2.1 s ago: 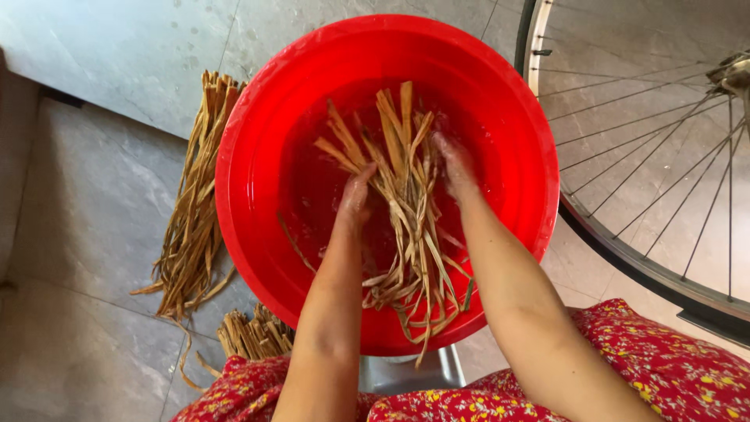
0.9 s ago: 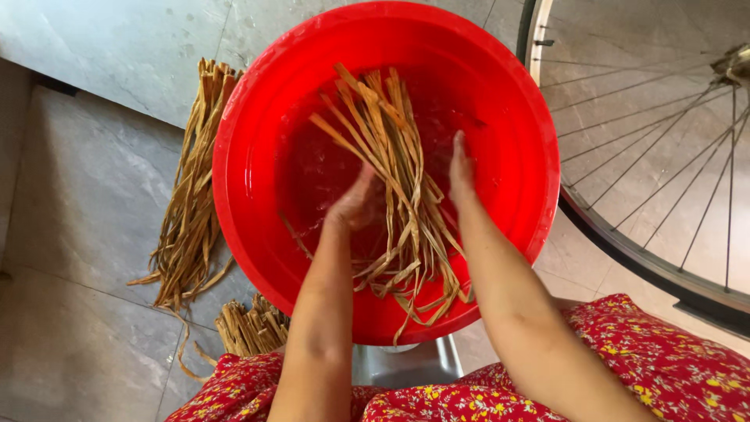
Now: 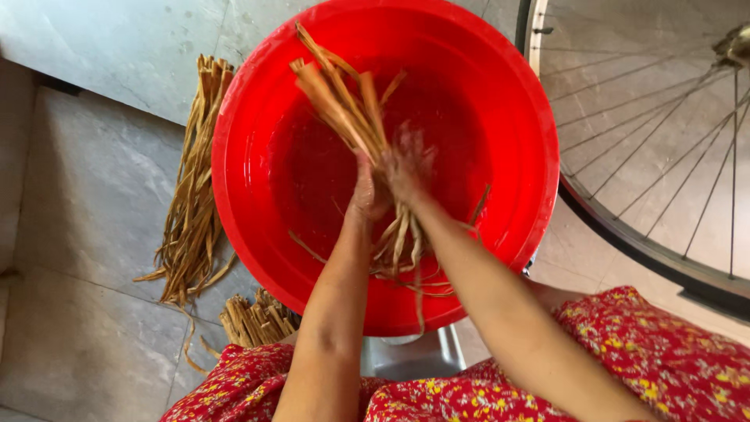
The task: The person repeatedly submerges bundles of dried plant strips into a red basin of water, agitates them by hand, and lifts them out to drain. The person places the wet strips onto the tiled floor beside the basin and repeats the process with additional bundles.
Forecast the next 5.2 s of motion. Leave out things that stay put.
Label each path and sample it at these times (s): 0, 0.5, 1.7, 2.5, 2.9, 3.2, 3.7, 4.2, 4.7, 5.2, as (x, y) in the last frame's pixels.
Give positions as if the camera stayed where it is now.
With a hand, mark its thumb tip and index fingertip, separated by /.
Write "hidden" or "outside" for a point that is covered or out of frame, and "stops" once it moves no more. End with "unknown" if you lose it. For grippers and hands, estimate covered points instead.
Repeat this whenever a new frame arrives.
bundle of dried plant strips: (381, 164) (382, 156) (334, 149) (328, 135) (325, 156) (326, 157) (335, 158) (333, 158) (317, 163) (320, 158)
left hand: (365, 152)/(392, 155) (388, 111)/(388, 105) (354, 156)/(379, 147) (347, 117)/(365, 118) (354, 148)/(349, 150) (360, 146)/(374, 139) (371, 150)/(389, 141) (363, 150)/(378, 146) (356, 169)/(370, 149) (355, 157)/(367, 144)
right hand: (382, 161)/(384, 144) (381, 192)/(383, 145) (356, 182)/(371, 156) (399, 166)/(384, 165) (413, 188)/(406, 178) (389, 170)/(394, 152) (379, 149)/(378, 128) (419, 133)/(422, 125) (357, 177)/(361, 174) (388, 161)/(390, 154)

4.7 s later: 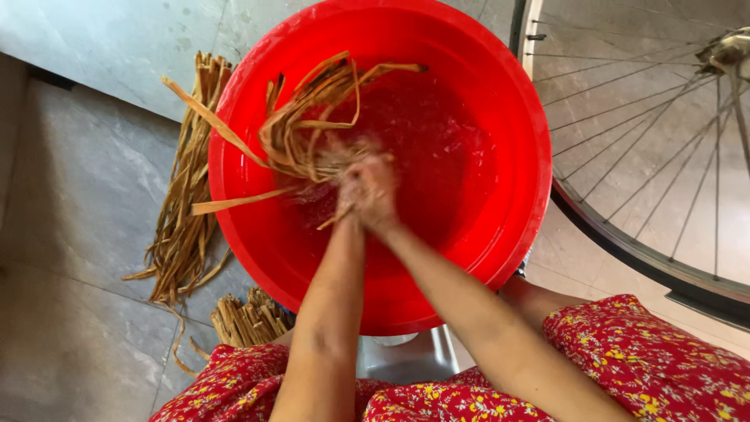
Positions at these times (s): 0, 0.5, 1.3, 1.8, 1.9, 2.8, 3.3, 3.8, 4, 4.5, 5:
bundle of dried plant strips: (314, 158) (317, 154) (313, 157) (338, 166) (334, 166) (360, 163) (356, 162) (400, 164) (369, 153) (376, 155) (394, 169)
left hand: (353, 165)/(367, 146) (352, 154)/(364, 142) (350, 157)/(366, 150) (388, 171)/(397, 173) (378, 172)/(385, 169) (355, 168)/(373, 165) (355, 151)/(370, 146) (357, 150)/(360, 153) (343, 145)/(365, 135) (370, 149)/(385, 149) (355, 146)/(346, 144)
right hand: (355, 173)/(358, 170) (385, 158)/(387, 152) (348, 186)/(355, 181) (413, 138)/(421, 130) (421, 139)/(431, 120) (353, 187)/(364, 176) (349, 176)/(362, 169) (445, 118)/(443, 119) (358, 164)/(365, 147) (379, 162)/(380, 159) (423, 136)/(428, 128)

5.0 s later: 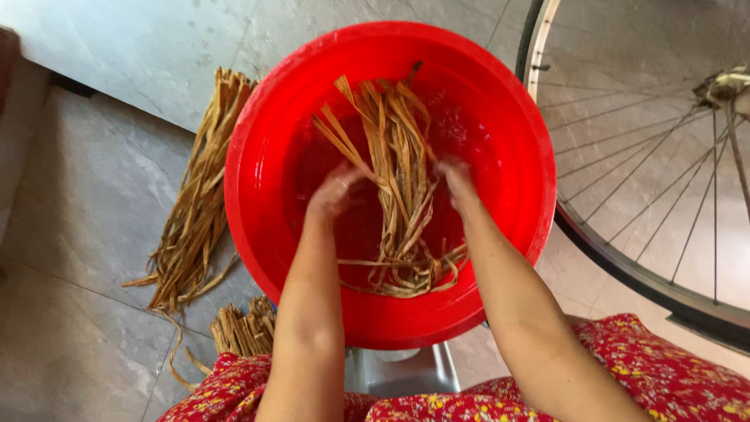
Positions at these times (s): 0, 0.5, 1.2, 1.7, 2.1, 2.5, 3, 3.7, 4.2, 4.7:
bundle of dried plant strips: (402, 188) (393, 210) (381, 161) (373, 304) (369, 333) (381, 305) (268, 245) (153, 219) (271, 239) (251, 260)
single dried plant strip: hidden hidden hidden hidden hidden hidden (663, 108) (684, 9) (445, 253) (370, 252)
left hand: (367, 163)/(357, 162) (397, 192)/(396, 198) (404, 132)/(402, 115) (437, 320)/(436, 219) (445, 313)/(447, 239) (444, 331)/(451, 278) (314, 267)/(309, 232) (202, 232)/(206, 186) (334, 260)/(336, 193) (339, 267)/(340, 193)
right hand: (431, 157)/(436, 151) (403, 192)/(403, 189) (399, 146)/(401, 93) (420, 296)/(404, 110) (407, 357)/(373, 202) unknown

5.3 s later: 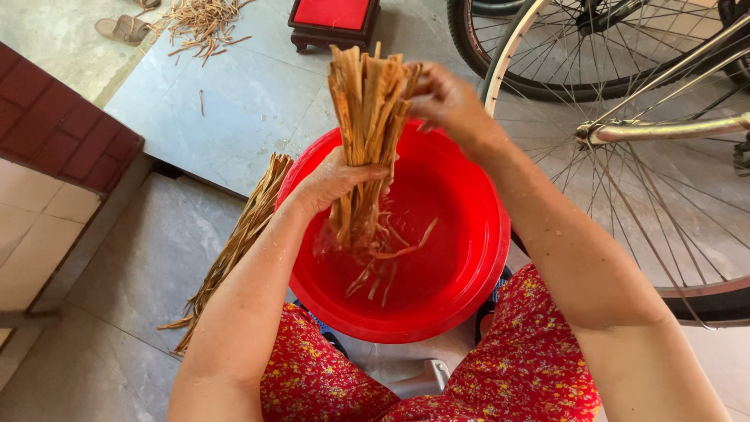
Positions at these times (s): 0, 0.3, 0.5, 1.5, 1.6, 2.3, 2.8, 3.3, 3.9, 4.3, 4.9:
bundle of dried plant strips: (366, 147) (376, 158) (383, 166) (363, 159) (368, 160) (381, 151) (374, 157) (378, 162) (372, 171) (378, 162) (375, 159)
left hand: (387, 172)/(393, 157) (391, 185)/(392, 169) (391, 197)/(392, 169) (382, 182)/(394, 165) (382, 186)/(396, 169) (393, 167)/(406, 156) (399, 179)/(402, 165) (403, 189)/(406, 169) (398, 178)/(393, 158) (401, 181)/(401, 170) (398, 180)/(400, 167)
right hand: (414, 98)/(411, 75) (417, 89)/(414, 36) (403, 104)/(396, 52) (401, 115)/(403, 108) (410, 102)/(414, 99) (396, 122)/(393, 93) (401, 106)/(414, 68) (405, 99)/(415, 96) (383, 130)/(393, 111) (404, 96)/(414, 95) (397, 123)/(408, 104)

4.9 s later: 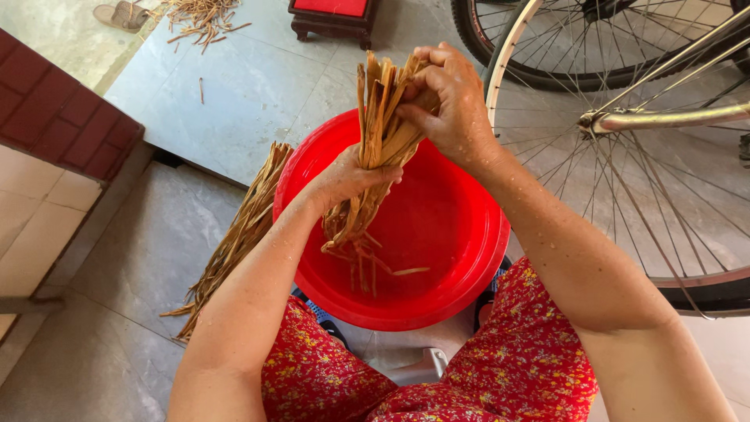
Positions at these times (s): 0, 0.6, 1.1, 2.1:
bundle of dried plant strips: (377, 150) (372, 148) (375, 144) (391, 204)
left hand: (401, 171)/(402, 159) (395, 178)/(401, 163) (400, 176)/(400, 158) (389, 237)/(391, 210)
right hand: (401, 112)/(412, 93) (412, 83)/(424, 81) (398, 139)/(385, 101) (428, 208)/(435, 202)

